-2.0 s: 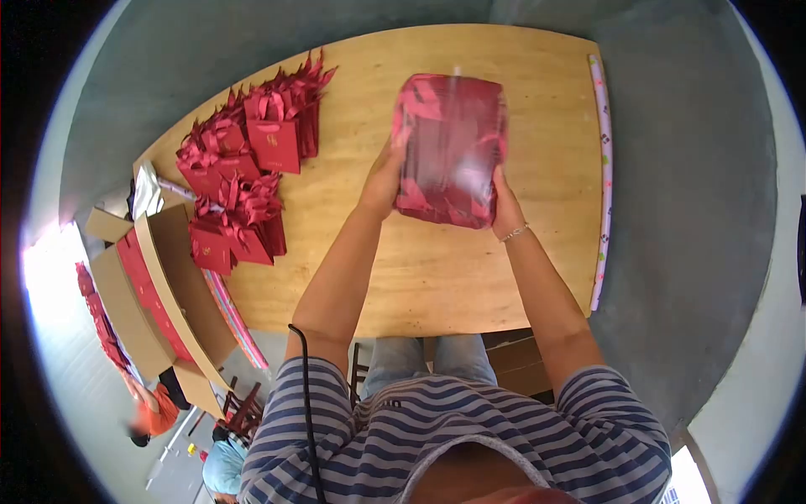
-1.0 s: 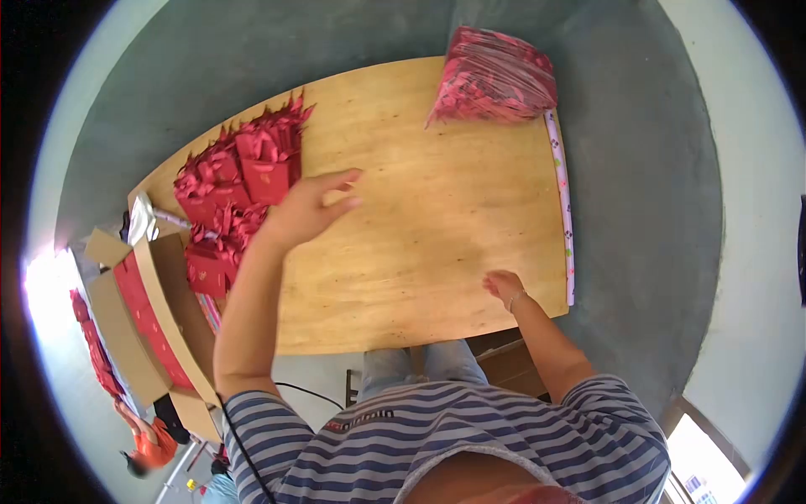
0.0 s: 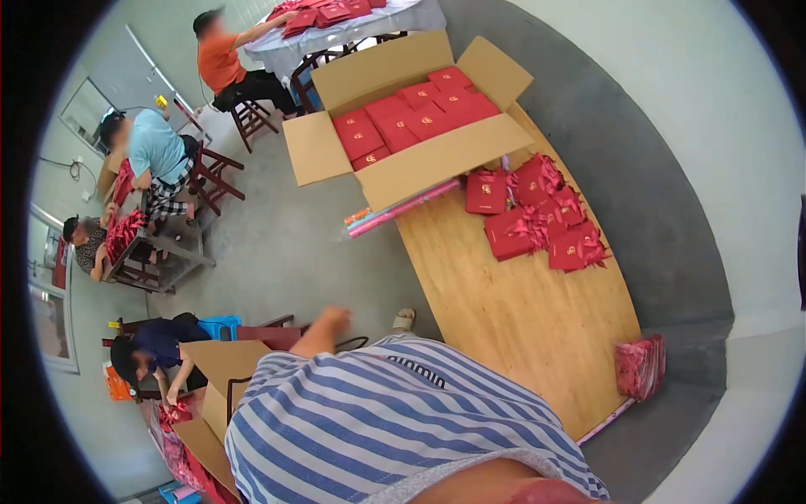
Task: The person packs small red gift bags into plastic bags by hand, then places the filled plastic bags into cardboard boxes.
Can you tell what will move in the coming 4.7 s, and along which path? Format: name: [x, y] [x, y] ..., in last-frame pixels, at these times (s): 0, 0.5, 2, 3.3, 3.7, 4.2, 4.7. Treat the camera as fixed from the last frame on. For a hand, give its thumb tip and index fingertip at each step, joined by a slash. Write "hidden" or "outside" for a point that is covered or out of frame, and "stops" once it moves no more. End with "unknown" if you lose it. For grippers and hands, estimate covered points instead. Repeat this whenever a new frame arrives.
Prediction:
left hand: [355, 317]/[348, 323] [322, 297]/[321, 291] [331, 300]/[328, 300] [269, 277]/[269, 280] unknown
right hand: [510, 399]/[511, 403] [459, 309]/[461, 310] [466, 339]/[467, 340] [386, 287]/[391, 290] [412, 271]/[416, 276] [434, 286]/[437, 291] [441, 275]/[453, 287]

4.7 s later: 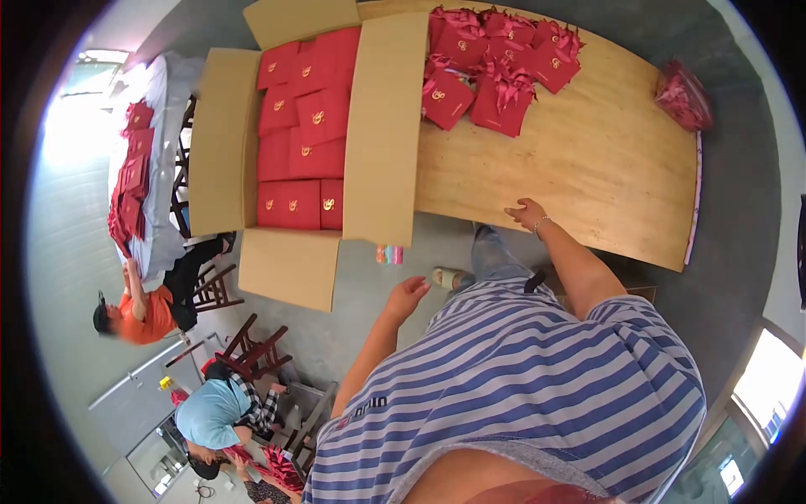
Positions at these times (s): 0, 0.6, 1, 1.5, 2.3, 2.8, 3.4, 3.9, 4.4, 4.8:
stack of red ribboned gift bags: [445, 97] [445, 92] [447, 90] [448, 87] [450, 111] [479, 168] [380, 361] outside [293, 477] [251, 431]
stack of red ribboned gift bags: [501, 103] [501, 102] [500, 101] [501, 101] [526, 125] [566, 165] [477, 284] [372, 436] [255, 373] [235, 320]
left hand: [430, 286]/[427, 281] [448, 106]/[427, 113] [445, 98]/[433, 101] [447, 97]/[435, 97] [452, 120]/[433, 117] [482, 178]/[468, 164] [392, 375]/[363, 334] outside/[348, 495] [305, 476]/[293, 461] [259, 432]/[255, 421]
right hand: [506, 210]/[519, 202] [510, 106]/[527, 99] [511, 103]/[523, 99] [510, 106]/[515, 101] [540, 130]/[546, 117] [586, 175]/[584, 160] [522, 287]/[500, 239] [413, 440]/[356, 399] [251, 373]/[239, 341] [231, 313]/[227, 285]

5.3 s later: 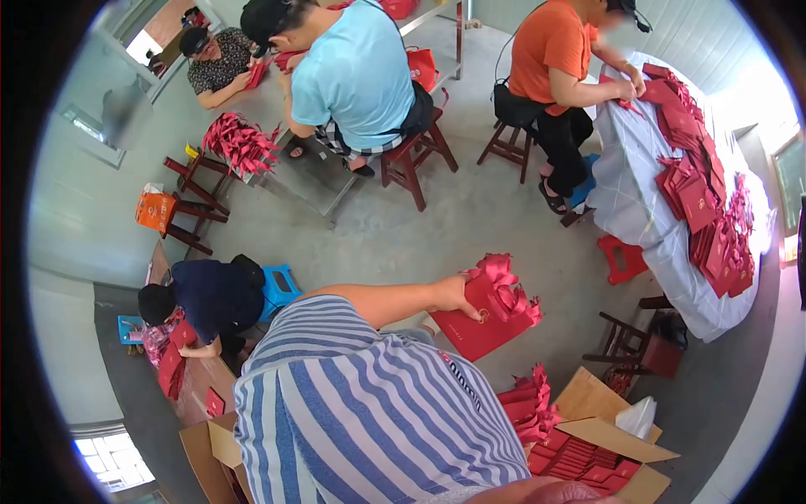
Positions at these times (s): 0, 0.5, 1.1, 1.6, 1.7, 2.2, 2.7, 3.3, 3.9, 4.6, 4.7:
stack of red ribboned gift bags: [486, 311] [548, 293] [647, 299] [707, 293] [714, 292] [727, 277] [725, 256] [714, 228] [749, 236] [750, 210] [746, 210]
stack of red ribboned gift bags: [526, 408] [564, 372] [594, 374] [657, 388] [664, 392] [701, 370] [701, 373] [744, 335] [776, 303] [757, 266] [757, 266]
left hand: [479, 317]/[487, 290] [545, 301]/[551, 283] [647, 299]/[653, 291] [708, 289]/[710, 286] [714, 291]/[715, 287] [728, 275]/[726, 264] [726, 255]/[724, 246] [715, 232]/[710, 217] [756, 246]/[746, 225] [751, 207]/[746, 204] [747, 208]/[742, 206]
right hand: [514, 438]/[531, 426] [561, 393]/[570, 383] [583, 390]/[590, 391] [646, 402]/[649, 405] [652, 406]/[656, 409] [692, 389]/[695, 387] [695, 391]/[696, 391] [738, 354]/[741, 352] [773, 323]/[773, 317] [760, 275]/[758, 272] [760, 276]/[757, 273]

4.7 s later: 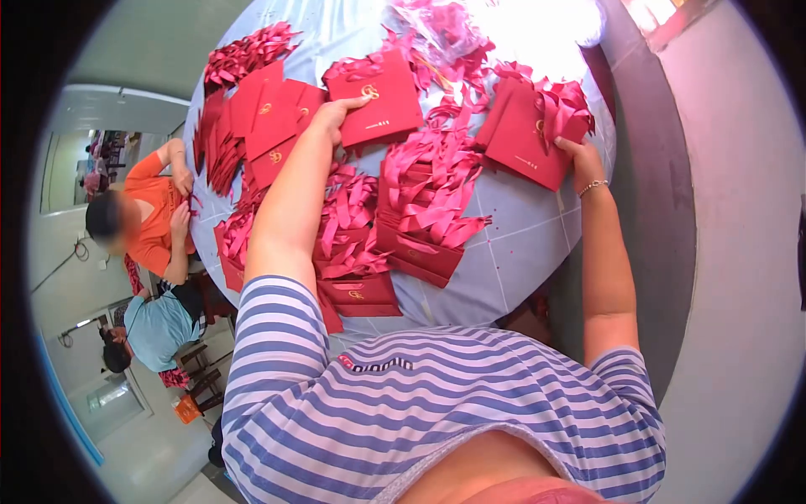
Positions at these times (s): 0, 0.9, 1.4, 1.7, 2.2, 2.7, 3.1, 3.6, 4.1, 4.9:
stack of red ribboned gift bags: [374, 98] [379, 82] stops
empty clear plastic bags: hidden hidden hidden hidden hidden hidden hidden hidden [512, 422] [501, 455]
left hand: [368, 96]/[369, 97] [344, 137]/[323, 121] [356, 335]/[362, 316] [318, 384]/[325, 371] [348, 399]/[360, 392] [373, 439]/[388, 433] [378, 416]/[392, 407] [410, 402]/[419, 390] [470, 418]/[480, 409] [519, 440]/[508, 442]
right hand: [559, 140]/[560, 130] [599, 183]/[606, 173] [532, 296]/[537, 287] [441, 364]/[446, 357] [414, 432]/[419, 428] [424, 439]/[430, 439] [469, 408]/[468, 411] [518, 392]/[512, 407] [516, 431]/[513, 427] [500, 450]/[499, 446]

